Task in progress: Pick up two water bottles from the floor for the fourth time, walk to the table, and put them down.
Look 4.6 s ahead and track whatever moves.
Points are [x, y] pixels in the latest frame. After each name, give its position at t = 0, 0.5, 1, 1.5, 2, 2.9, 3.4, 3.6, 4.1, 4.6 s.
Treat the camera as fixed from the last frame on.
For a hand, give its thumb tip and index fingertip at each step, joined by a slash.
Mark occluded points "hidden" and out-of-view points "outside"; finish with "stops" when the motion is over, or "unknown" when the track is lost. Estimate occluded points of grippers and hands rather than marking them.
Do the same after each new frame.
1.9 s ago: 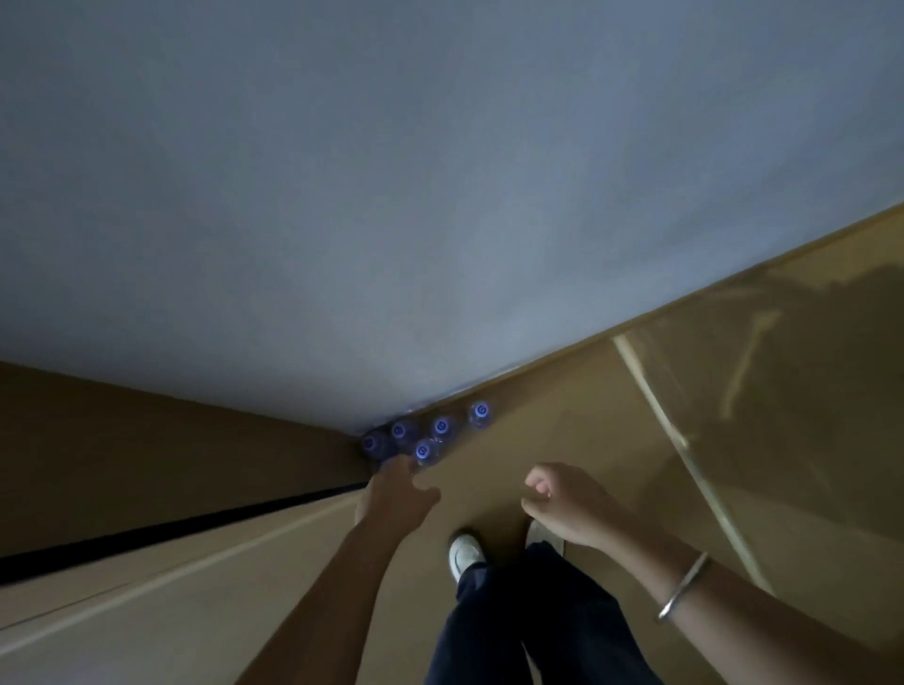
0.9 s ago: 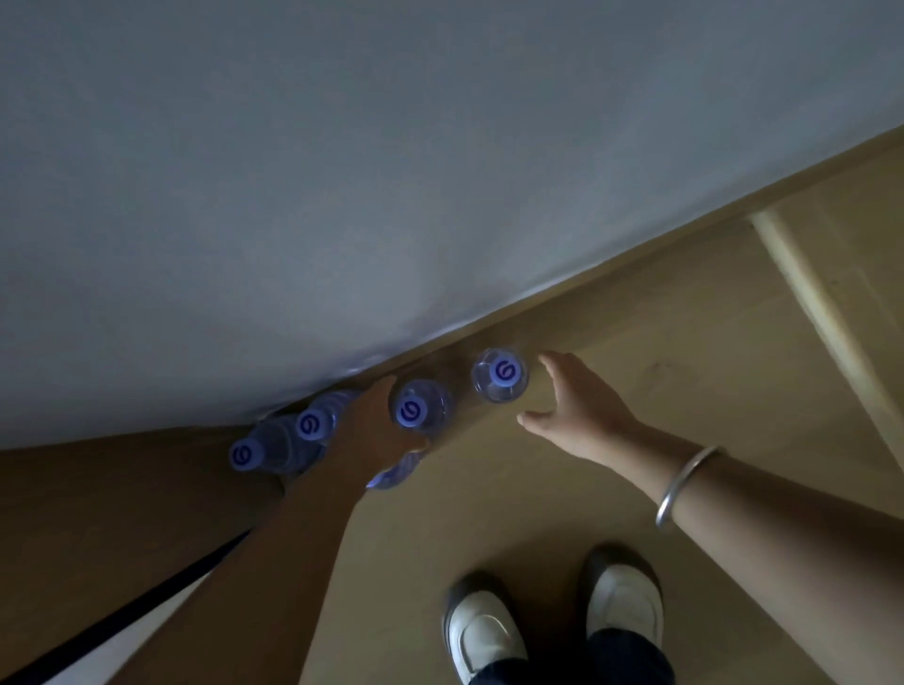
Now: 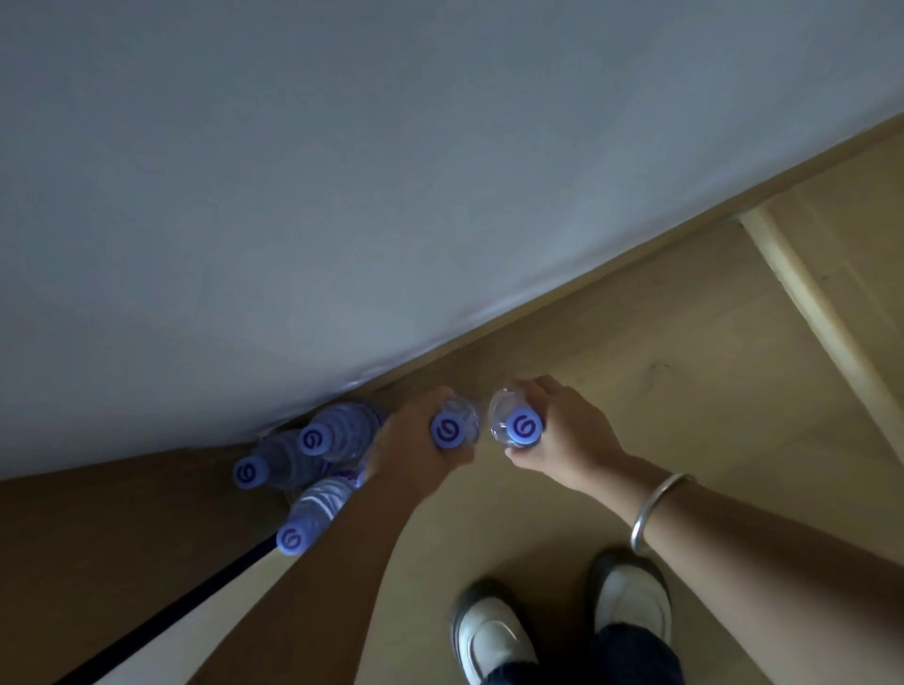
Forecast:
clear water bottle with purple cap: [453, 424] outside hidden hidden hidden hidden hidden hidden hidden hidden
left hand: [478, 450]/[463, 409] outside/[326, 660] unknown
right hand: [508, 445]/[504, 389] outside/[622, 629] unknown

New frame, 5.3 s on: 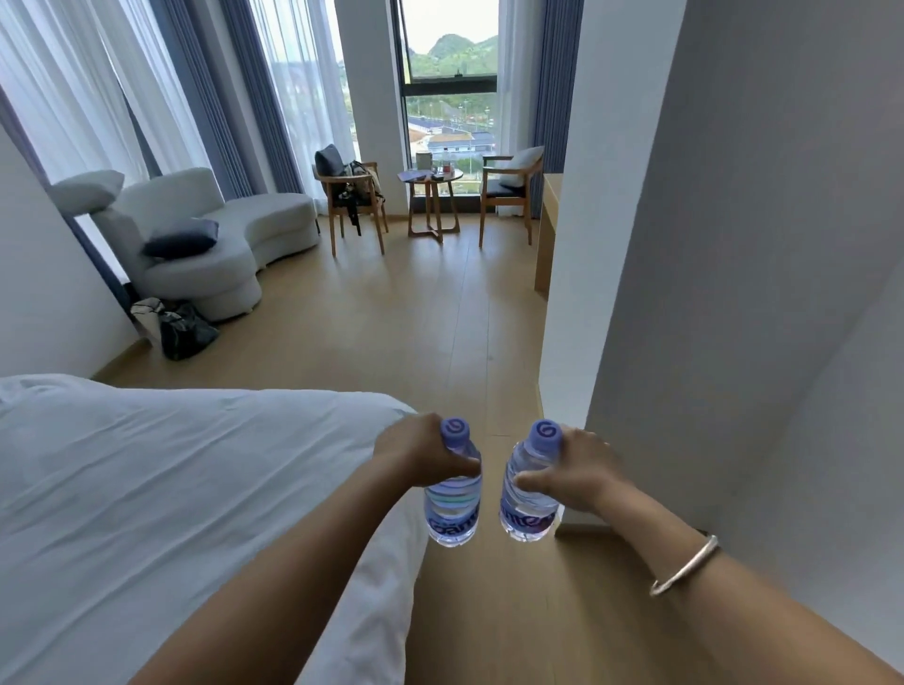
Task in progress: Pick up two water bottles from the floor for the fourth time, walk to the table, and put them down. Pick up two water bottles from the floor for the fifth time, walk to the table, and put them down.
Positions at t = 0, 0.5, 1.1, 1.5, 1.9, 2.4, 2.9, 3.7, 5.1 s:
clear water bottle with purple cap: [452, 484] [446, 338] [457, 247] [449, 215] [454, 189] [494, 172] [542, 157] [593, 160] [592, 162]
clear water bottle with purple cap: [531, 483] [490, 328] [485, 242] [473, 212] [474, 188] [513, 172] [557, 155] [608, 160] [604, 159]
left hand: [475, 460]/[449, 457] [459, 330]/[437, 330] [464, 246]/[449, 244] [457, 219]/[443, 212] [462, 195]/[449, 188] [502, 178]/[493, 176] [552, 164]/[544, 162] [602, 172]/[596, 166] [610, 167]/[614, 169]
right hand: [514, 475]/[536, 460] [482, 328]/[496, 324] [479, 244]/[488, 243] [469, 217]/[477, 214] [474, 195]/[482, 190] [514, 177]/[521, 177] [561, 165]/[568, 162] [610, 167]/[616, 172] [605, 169]/[617, 173]

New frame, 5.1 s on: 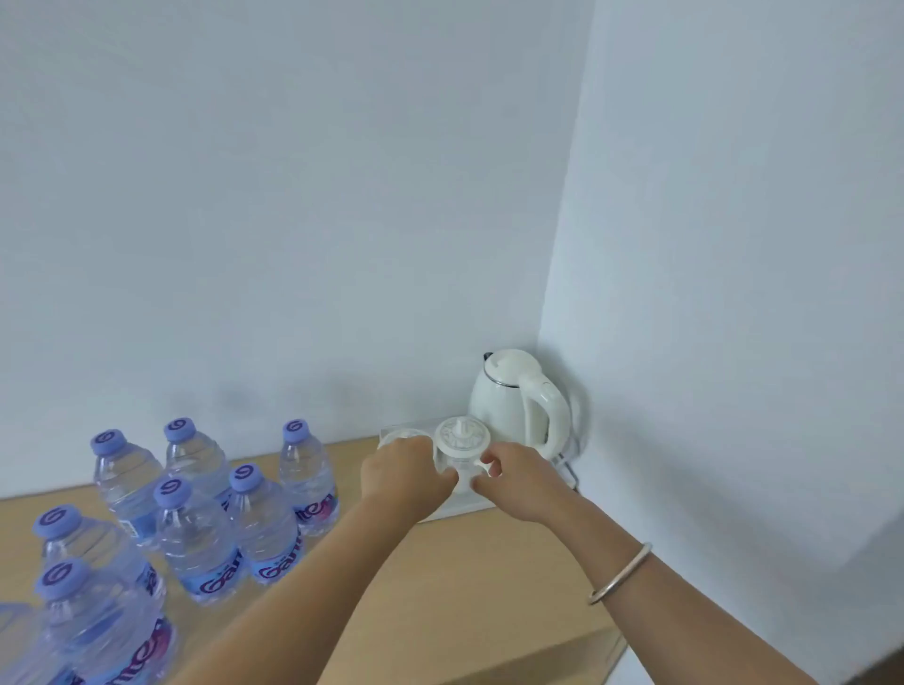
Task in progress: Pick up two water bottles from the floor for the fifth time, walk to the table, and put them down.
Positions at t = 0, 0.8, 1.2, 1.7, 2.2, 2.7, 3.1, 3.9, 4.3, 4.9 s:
left hand: [447, 460]/[426, 455] outside outside outside outside outside outside outside outside outside
right hand: [470, 474]/[480, 452] outside outside outside outside outside outside outside outside outside

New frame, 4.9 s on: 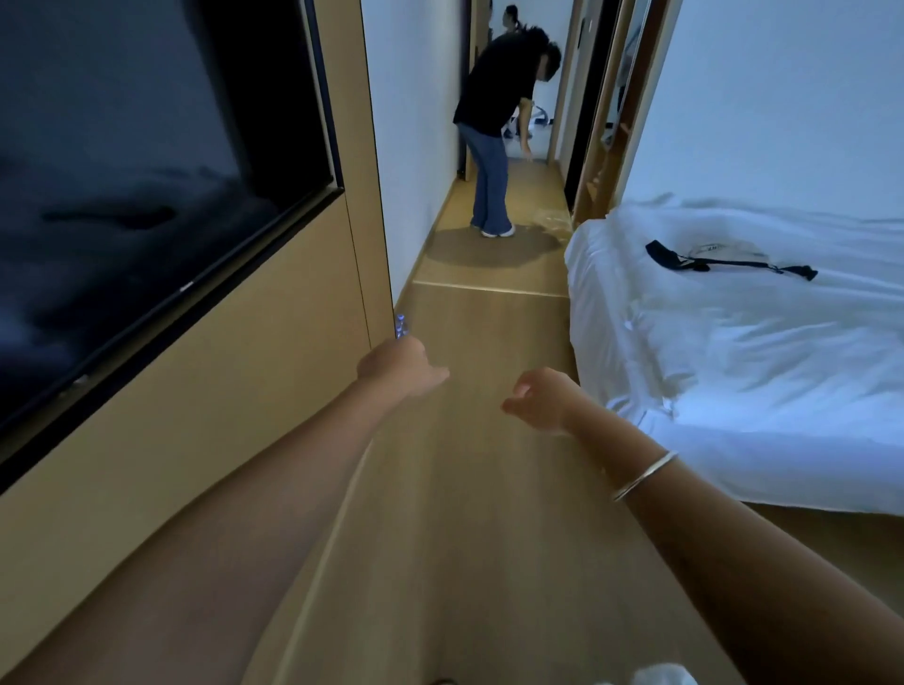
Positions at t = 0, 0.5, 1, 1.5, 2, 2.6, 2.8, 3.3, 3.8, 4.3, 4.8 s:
clear water bottle with purple cap: [400, 328] [400, 328] [400, 328] [400, 328] [400, 328] [400, 328] [400, 328] [400, 328] [410, 321] [421, 314] [433, 306]
clear water bottle with purple cap: hidden hidden hidden hidden [402, 328] [402, 328] [402, 328] [402, 328] [414, 323] [427, 318] [440, 313]
left hand: [438, 367]/[419, 379] [436, 292]/[423, 293] [458, 229]/[454, 233] [436, 216]/[430, 214] [417, 191]/[411, 198] [410, 212]/[412, 215] [413, 232]/[412, 243] [415, 306]/[405, 316] unknown
right hand: [501, 399]/[511, 394] [480, 306]/[489, 307] [491, 227]/[496, 230] [462, 207]/[469, 214] [435, 184]/[439, 187] [419, 197]/[420, 202] [423, 219]/[424, 223] [420, 287]/[419, 290] unknown

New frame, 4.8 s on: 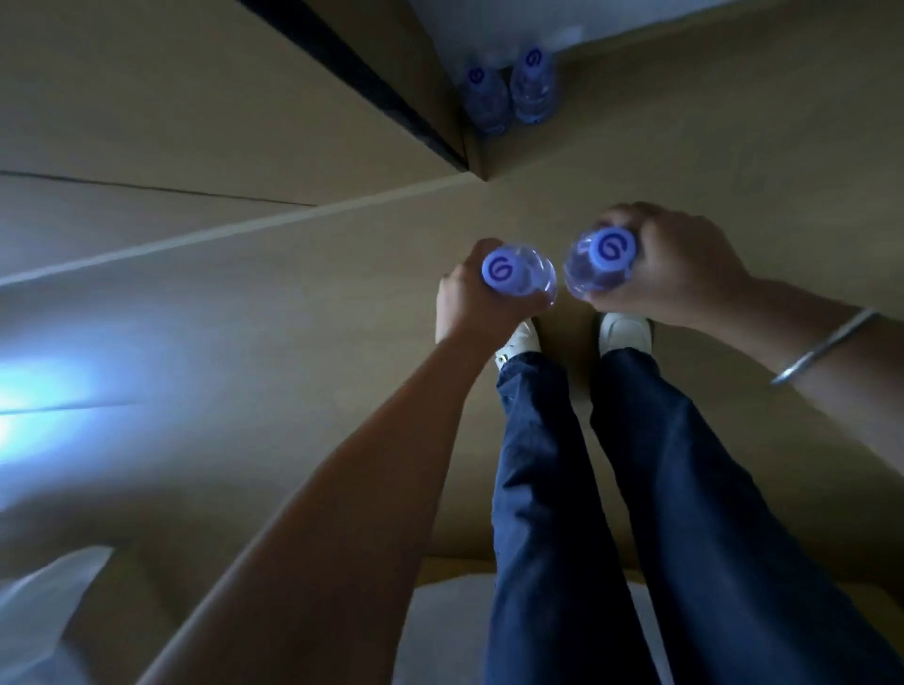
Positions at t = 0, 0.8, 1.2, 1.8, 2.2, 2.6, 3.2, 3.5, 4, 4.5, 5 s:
clear water bottle with purple cap: [518, 274] outside outside outside outside outside outside outside outside outside outside
clear water bottle with purple cap: [599, 263] [43, 490] outside outside outside outside outside outside outside outside outside
left hand: [549, 298]/[514, 258] outside outside outside outside outside outside outside outside outside outside
right hand: [586, 296]/[598, 239] outside outside outside outside outside outside outside outside outside outside

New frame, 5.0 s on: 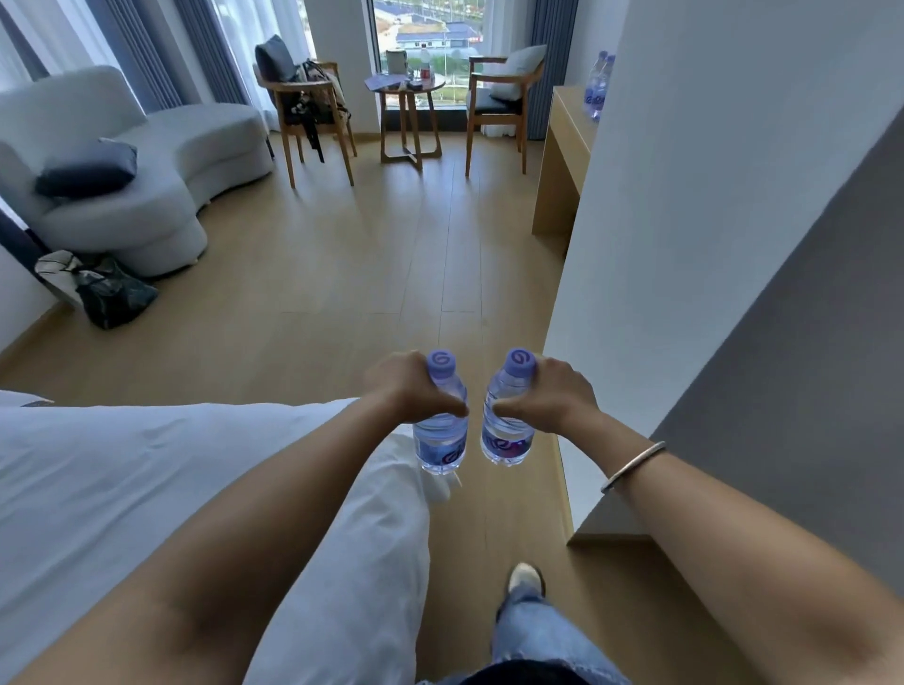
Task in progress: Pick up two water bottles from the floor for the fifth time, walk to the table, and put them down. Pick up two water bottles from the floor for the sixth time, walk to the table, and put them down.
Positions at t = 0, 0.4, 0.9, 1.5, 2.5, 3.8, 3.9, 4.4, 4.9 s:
clear water bottle with purple cap: [441, 415] [441, 281] [463, 175] [471, 104] [568, 62] [597, 71] [595, 68] [588, 72] hidden
clear water bottle with purple cap: [510, 410] [486, 283] [502, 177] [499, 115] [588, 64] [607, 77] [605, 76] [598, 76] hidden
left hand: [470, 405]/[432, 395] [461, 283]/[438, 279] [477, 183]/[457, 183] [482, 112]/[470, 116] [581, 74]/[573, 72] [604, 86]/[600, 82] [600, 88]/[593, 79] [549, 127]/[558, 129] [491, 164]/[503, 167]
right hand: [491, 402]/[510, 387] [476, 284]/[489, 279] [495, 184]/[509, 178] [500, 125]/[510, 121] [591, 78]/[598, 74] [611, 88]/[630, 88] [607, 89]/[626, 88] [548, 126]/[559, 136] [467, 170]/[469, 180]

